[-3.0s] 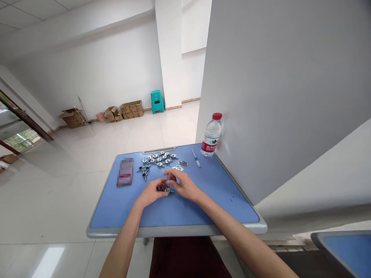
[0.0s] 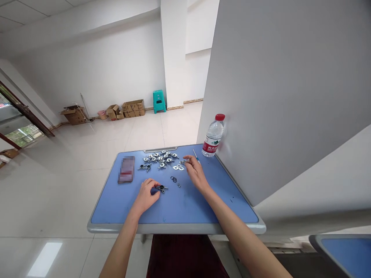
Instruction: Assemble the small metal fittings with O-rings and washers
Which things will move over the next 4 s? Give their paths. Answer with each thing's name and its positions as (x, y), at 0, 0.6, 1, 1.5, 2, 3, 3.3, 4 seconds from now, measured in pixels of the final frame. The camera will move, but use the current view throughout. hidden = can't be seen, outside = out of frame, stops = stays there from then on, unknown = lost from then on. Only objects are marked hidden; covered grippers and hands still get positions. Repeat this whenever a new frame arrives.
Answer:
small bunch of flat silver washers: (179, 168) (179, 168) (179, 168) (179, 168) (177, 167) (180, 173) (182, 174) (182, 176)

